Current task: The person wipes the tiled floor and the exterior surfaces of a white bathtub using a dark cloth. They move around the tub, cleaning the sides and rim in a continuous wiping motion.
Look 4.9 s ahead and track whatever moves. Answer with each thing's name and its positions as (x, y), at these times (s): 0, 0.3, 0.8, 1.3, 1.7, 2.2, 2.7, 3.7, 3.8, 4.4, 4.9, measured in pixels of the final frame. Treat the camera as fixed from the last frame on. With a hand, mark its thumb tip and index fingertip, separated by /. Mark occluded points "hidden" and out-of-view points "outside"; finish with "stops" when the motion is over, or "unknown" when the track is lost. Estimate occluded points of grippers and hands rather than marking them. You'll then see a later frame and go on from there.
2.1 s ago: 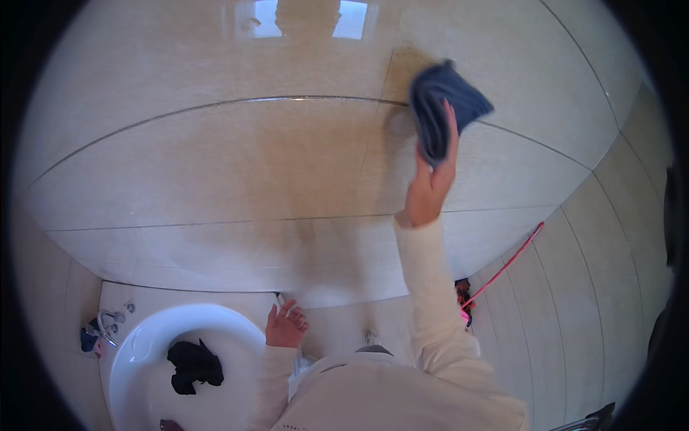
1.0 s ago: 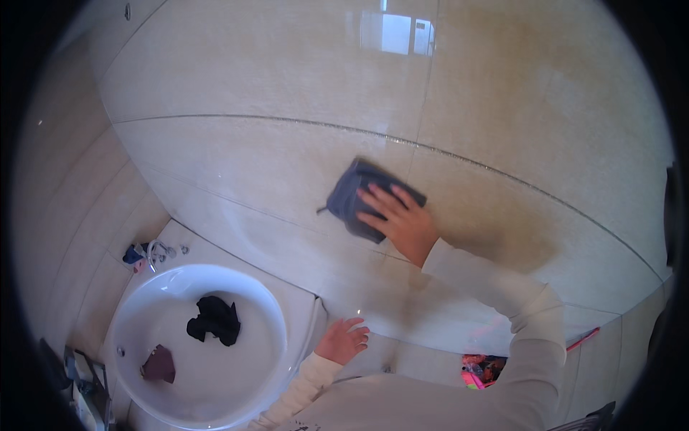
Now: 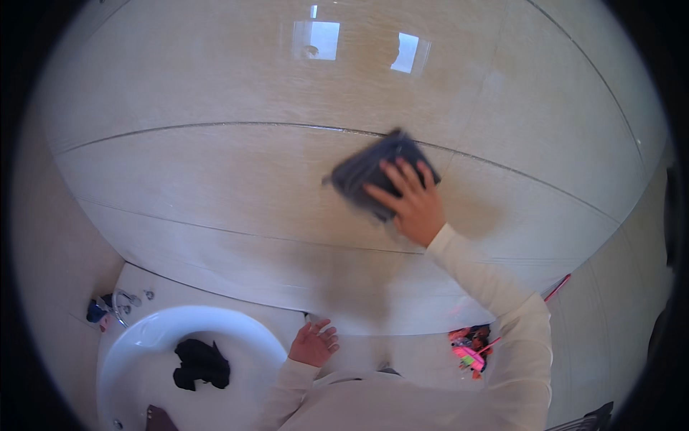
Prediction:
dark gray-blue folded cloth: (383, 175) (377, 140) (416, 120) (395, 210) (430, 194) (448, 192) (460, 194) (457, 197) (458, 196) (467, 200) (460, 197)
left hand: (305, 323)/(325, 321) (287, 330)/(305, 327) (295, 336)/(312, 332) (312, 308)/(328, 302) (416, 221)/(409, 196) (415, 196)/(406, 181) (424, 200)/(423, 198) (427, 182)/(424, 177) (425, 182)/(424, 177) (438, 196)/(451, 186) (428, 178)/(429, 169)
right hand: (396, 208)/(368, 187) (370, 179)/(353, 146) (419, 168)/(400, 124) (389, 245)/(389, 210) (415, 238)/(424, 205) (467, 227)/(470, 198) (474, 215)/(479, 190) (482, 188)/(493, 187) (484, 189)/(494, 186) (487, 196)/(494, 189) (486, 187)/(495, 181)

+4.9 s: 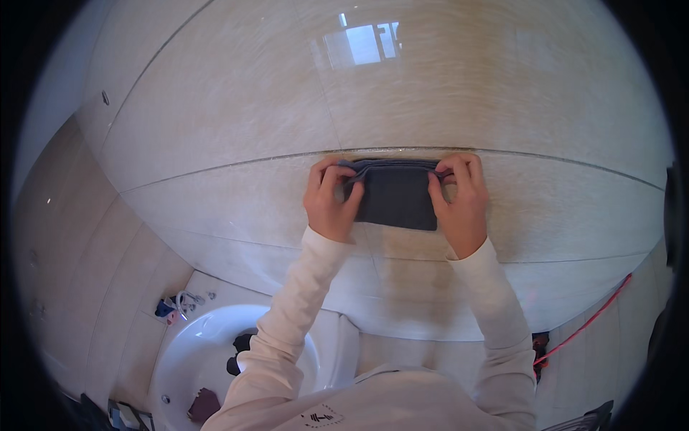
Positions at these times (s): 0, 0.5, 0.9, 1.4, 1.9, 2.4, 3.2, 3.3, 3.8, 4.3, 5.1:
dark gray-blue folded cloth: (395, 194) (335, 194) (300, 258) (269, 283) (285, 208) (319, 158) (300, 149) (300, 148) (294, 141) (298, 141) (226, 129)
left hand: (356, 180)/(349, 171) (297, 185)/(292, 172) (275, 272)/(273, 260) (251, 279)/(245, 279) (252, 200)/(240, 195) (293, 137)/(282, 129) (329, 137)/(277, 132) (341, 138)/(283, 126) (345, 154)/(304, 112) (341, 170)/(323, 129) (246, 125)/(219, 110)
right hand: (435, 176)/(442, 166) (375, 177)/(382, 164) (328, 236)/(328, 226) (289, 267)/(290, 259) (326, 192)/(331, 183) (381, 196)/(387, 173) (406, 259)/(404, 247) (412, 258)/(410, 249) (376, 267)/(376, 267) (354, 268)/(353, 267) (397, 267)/(393, 270)

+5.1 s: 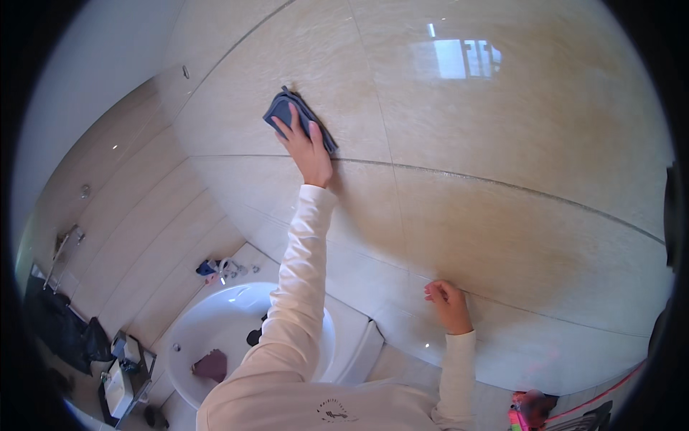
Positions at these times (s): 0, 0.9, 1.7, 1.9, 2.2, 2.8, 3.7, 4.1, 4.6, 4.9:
dark gray-blue folded cloth: (298, 123) (366, 157) (283, 163) (374, 171) (370, 173) (279, 166) (395, 171) (367, 174) (326, 166) (284, 170)
left hand: (317, 122)/(295, 104) (390, 172)/(371, 139) (303, 162)/(286, 147) (386, 197)/(377, 166) (374, 203)/(376, 177) (293, 174)/(284, 156) (421, 198)/(409, 164) (385, 197)/(381, 168) (340, 185)/(335, 160) (299, 177)/(286, 161)
right hand: (432, 287)/(428, 290) (424, 318)/(423, 318) (435, 274)/(429, 279) (470, 256)/(466, 261) (466, 243)/(467, 248) (449, 231)/(457, 239) (426, 211)/(433, 215) (416, 209)/(426, 213) (430, 201)/(434, 208) (444, 193)/(448, 199)

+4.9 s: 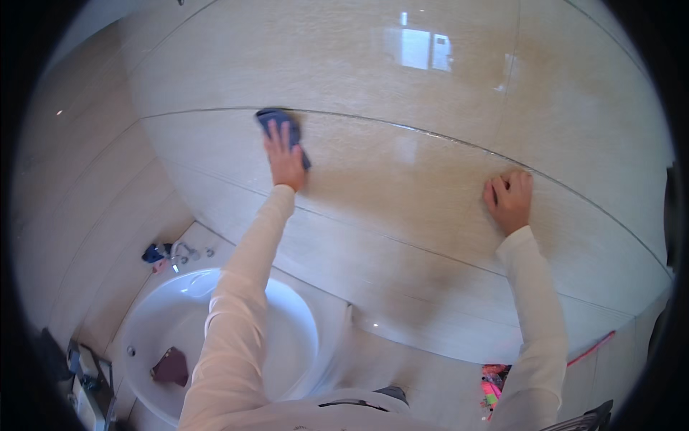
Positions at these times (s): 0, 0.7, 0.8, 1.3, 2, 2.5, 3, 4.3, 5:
dark gray-blue folded cloth: (281, 136) (400, 160) (325, 166) (420, 179) (407, 118) (440, 187) (417, 235) (389, 176) (275, 140)
left hand: (299, 146)/(285, 124) (404, 190)/(409, 162) (348, 183)/(335, 159) (426, 204)/(432, 179) (431, 157)/(428, 122) (436, 212)/(456, 193) (413, 247)/(439, 247) (379, 195)/(401, 183) (298, 156)/(282, 135)

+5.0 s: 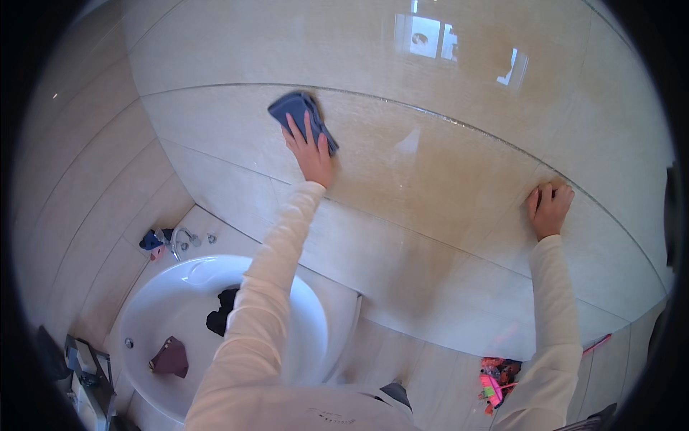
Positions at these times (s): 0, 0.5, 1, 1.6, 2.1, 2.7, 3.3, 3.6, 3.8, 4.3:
dark gray-blue folded cloth: (301, 122) (433, 159) (446, 211) (446, 219) (362, 202) (386, 203) (340, 180) (303, 180) (368, 197) (422, 213)
left hand: (327, 141)/(311, 117) (451, 190)/(454, 163) (446, 236)/(458, 216) (451, 236)/(451, 214) (389, 207)/(364, 193) (403, 226)/(396, 210) (347, 203)/(347, 183) (321, 192)/(309, 177) (389, 213)/(378, 195) (446, 236)/(449, 218)
right hand: (534, 189)/(539, 188) (532, 189)/(536, 189) (513, 200)/(520, 199) (490, 221)/(495, 221) (484, 222)/(487, 223) (477, 227)/(482, 226) (488, 228)/(491, 227) (476, 262)/(475, 266) (426, 302)/(423, 304) (456, 306)/(451, 308)

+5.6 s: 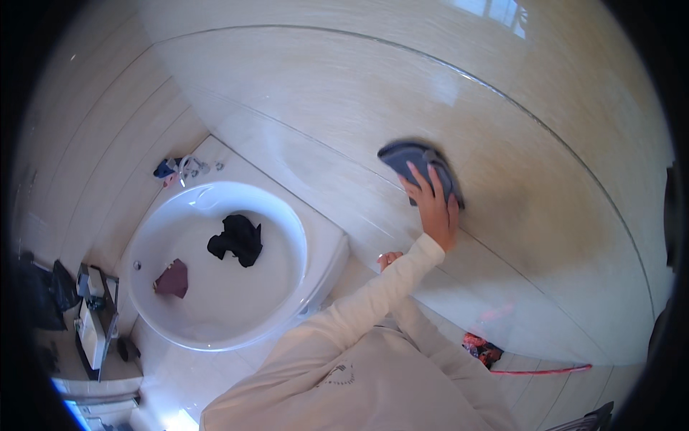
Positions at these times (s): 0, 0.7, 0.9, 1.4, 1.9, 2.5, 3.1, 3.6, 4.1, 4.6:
dark gray-blue folded cloth: (420, 171) (289, 119) (347, 156) (461, 243) (385, 245) (397, 86) (379, 226) (399, 289) (373, 262) (292, 212)
left hand: (449, 196)/(429, 164) (311, 129)/(290, 116) (371, 171)/(347, 147) (459, 252)/(460, 236) (370, 250)/(385, 229) (334, 247)/(336, 230) (278, 333)/(285, 326) (280, 301)/(289, 299) (265, 295)/(273, 297) (300, 303)/(293, 304)
right hand: (382, 258)/(384, 259) (389, 275)/(386, 275) (391, 281)/(392, 280) (395, 309)/(399, 308) (408, 260)/(407, 243) (376, 109)/(356, 78) (370, 240)/(363, 227) (414, 283)/(409, 282) (373, 258)/(373, 267) (294, 221)/(289, 215)

